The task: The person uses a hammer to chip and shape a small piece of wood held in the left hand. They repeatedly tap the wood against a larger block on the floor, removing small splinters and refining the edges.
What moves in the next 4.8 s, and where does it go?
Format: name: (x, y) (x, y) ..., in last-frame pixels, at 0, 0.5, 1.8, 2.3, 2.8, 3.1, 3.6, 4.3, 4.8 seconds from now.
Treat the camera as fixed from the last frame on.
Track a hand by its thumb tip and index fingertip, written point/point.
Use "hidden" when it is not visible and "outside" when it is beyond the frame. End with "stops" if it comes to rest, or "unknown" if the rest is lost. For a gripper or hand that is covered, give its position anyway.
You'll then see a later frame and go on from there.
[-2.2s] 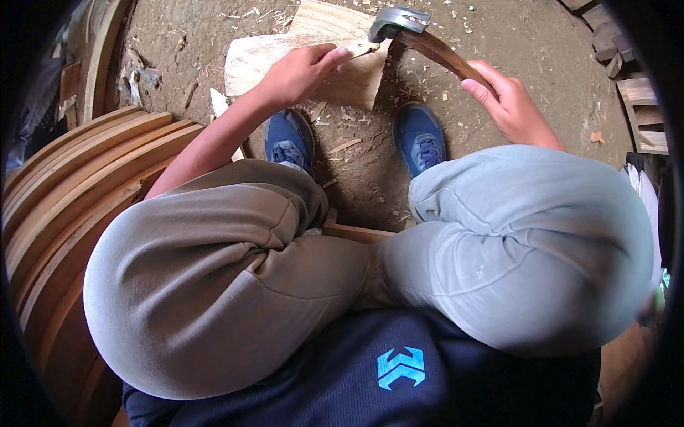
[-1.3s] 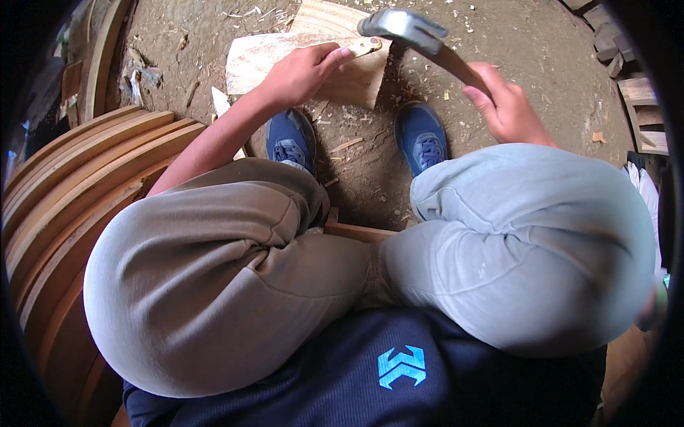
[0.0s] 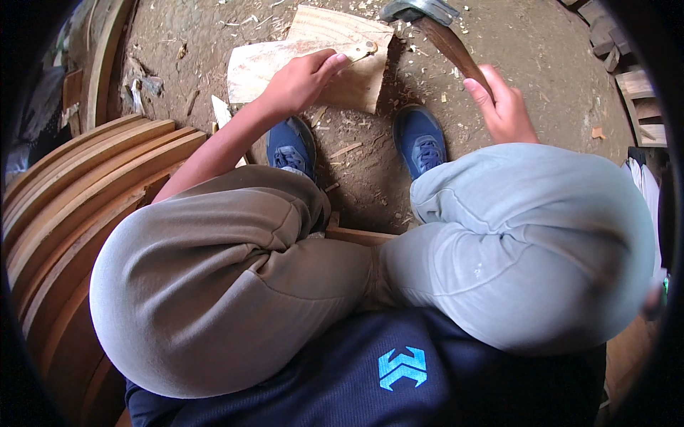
claw hammer with wooden handle: (452, 47) (448, 67) (458, 40) (470, 32) (443, 54) (438, 57) (400, 87) (397, 79) (397, 79)
small wooden stick with a nail: (323, 66) (326, 67) (328, 66) (300, 60) (296, 82) (302, 92) (293, 88) (307, 115) (309, 120)
left hand: (345, 57)/(337, 68) (348, 58)/(341, 66) (350, 55)/(339, 70) (312, 28)/(304, 64) (313, 46)/(308, 81) (322, 56)/(316, 90) (319, 51)/(316, 84) (345, 85)/(332, 123) (345, 90)/(328, 126)
right hand: (467, 80)/(467, 76) (460, 96)/(460, 77) (469, 74)/(472, 73) (476, 64)/(475, 79) (456, 82)/(456, 85) (452, 86)/(454, 83) (418, 100)/(414, 74) (374, 70)/(371, 60) (379, 78)/(382, 62)

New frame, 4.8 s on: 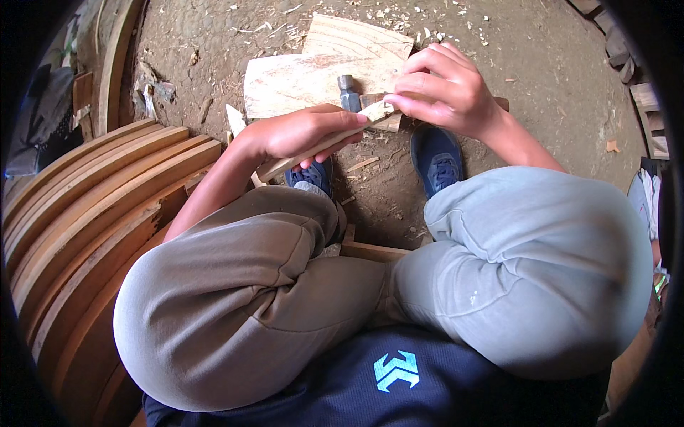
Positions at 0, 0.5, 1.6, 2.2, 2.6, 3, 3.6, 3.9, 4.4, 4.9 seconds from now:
claw hammer with wooden handle: (417, 102) (414, 99) (248, 43) (248, 51) (238, 43) (255, 55) (265, 67) (263, 64) (245, 48) (254, 62)
small wooden stick with a nail: (326, 142) (234, 113) (252, 129) stops
left hand: (363, 113)/(345, 147) (258, 78)/(265, 99) (255, 93)/(269, 116) stops
right hand: (399, 100)/(402, 84) (424, 111)/(421, 88) (273, 52)/(284, 40) (271, 58)/(281, 43) (263, 57)/(283, 45) (272, 59)/(285, 44) (279, 69)/(293, 52) (276, 64)/(287, 49) (272, 62)/(281, 45) (279, 69)/(287, 54)

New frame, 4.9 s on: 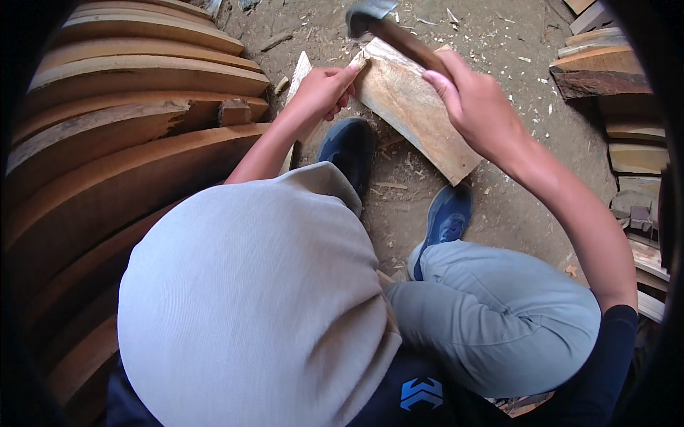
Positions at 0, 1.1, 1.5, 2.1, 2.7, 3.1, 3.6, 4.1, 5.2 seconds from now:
claw hammer with wooden handle: (419, 53) (422, 50) (423, 65) (422, 65) (432, 50) (458, 123) (452, 125) stops
small wooden stick with a nail: (329, 93) (328, 95) (329, 96) (328, 95) (329, 95) (330, 84) (363, 105) (368, 126) (370, 130)
left hand: (358, 65)/(350, 93) (356, 65)/(350, 91) (356, 65)/(351, 92) (357, 66)/(351, 93) (355, 67)/(349, 93) (355, 52)/(356, 73) (414, 93)/(395, 118) (419, 109)/(397, 138) (420, 119)/(391, 146)
right hand: (429, 77)/(438, 69) (428, 61)/(434, 58) (428, 75)/(435, 67) (426, 79)/(433, 70) (442, 72)/(442, 65) (463, 136)/(463, 112) (441, 94)/(434, 76) (446, 113)/(446, 100) (441, 111)/(435, 103)

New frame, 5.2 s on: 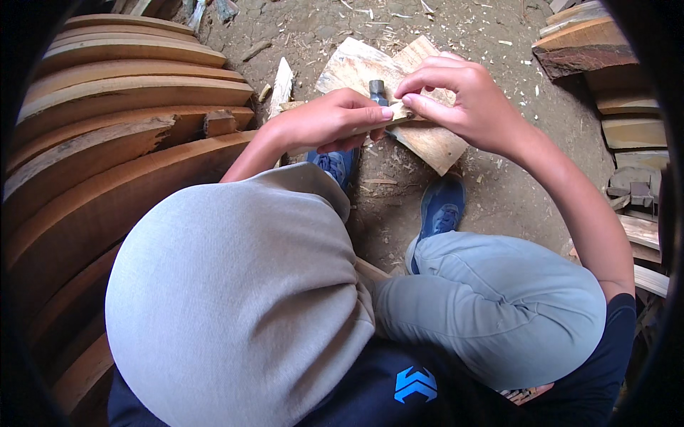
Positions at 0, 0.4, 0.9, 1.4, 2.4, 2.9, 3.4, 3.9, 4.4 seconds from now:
left hand: (395, 111)/(370, 142) (395, 115)/(368, 144) (394, 117)/(369, 145) (394, 119)/(369, 146) (394, 119)/(370, 148) (394, 122)/(372, 152) (392, 134)/(376, 156) (393, 142)/(383, 156) (388, 136)/(381, 144)
right hand: (414, 101)/(409, 94) (417, 107)/(412, 99) (418, 105)/(415, 99) (421, 111)/(418, 100) (416, 108)/(415, 96) (418, 110)/(415, 98) (415, 115)/(414, 108) (421, 120)/(420, 111) (431, 112)/(429, 102)

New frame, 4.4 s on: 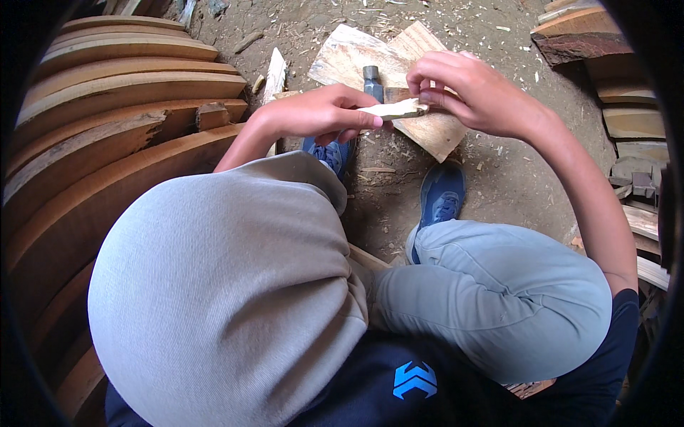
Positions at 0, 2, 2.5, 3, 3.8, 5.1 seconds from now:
claw hammer with wooden handle: (425, 98) (425, 98) (425, 98) (425, 98) (431, 99) (392, 46)
small wooden stick with a nail: (351, 117) (357, 121) (356, 123) (357, 128) (282, 86) (291, 85)
left hand: (383, 123)/(377, 131) (381, 118)/(375, 138) (375, 118)/(374, 145) (375, 127)/(374, 148) (299, 80)/(301, 82) (310, 73)/(305, 93)
right hand: (427, 97)/(424, 86) (426, 79)/(423, 72) (434, 84)/(429, 77) (428, 93)/(430, 86) (444, 112)/(438, 88) (402, 63)/(409, 57)

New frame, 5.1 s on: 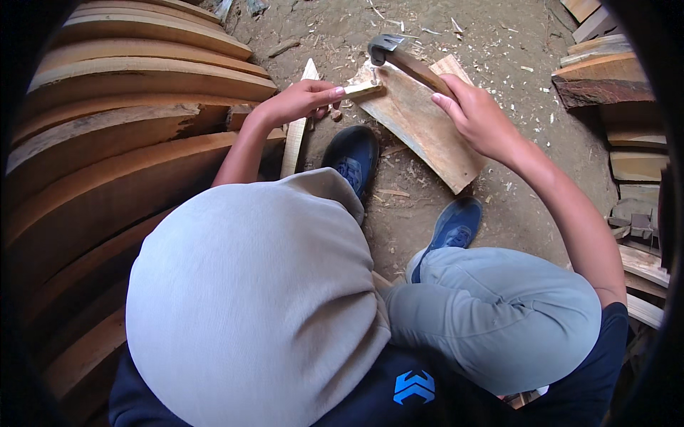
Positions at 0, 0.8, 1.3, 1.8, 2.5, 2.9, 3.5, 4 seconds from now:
claw hammer with wooden handle: (430, 79) (412, 68) (421, 70) (424, 85) (454, 107) (457, 106) (458, 101) (449, 93)
left hand: (345, 90)/(335, 109) (345, 90)/(337, 110) (348, 90)/(342, 106) (349, 91)/(344, 105) (349, 94)/(340, 101) (349, 96)/(340, 101) (351, 99)/(342, 107) (351, 104)/(347, 102)
right hand: (435, 96)/(440, 90) (422, 87)/(429, 78) (430, 91)/(439, 82) (433, 99)/(440, 90) (453, 122)/(459, 112) (454, 120)/(459, 109) (454, 109)/(458, 110) (447, 92)/(451, 117)

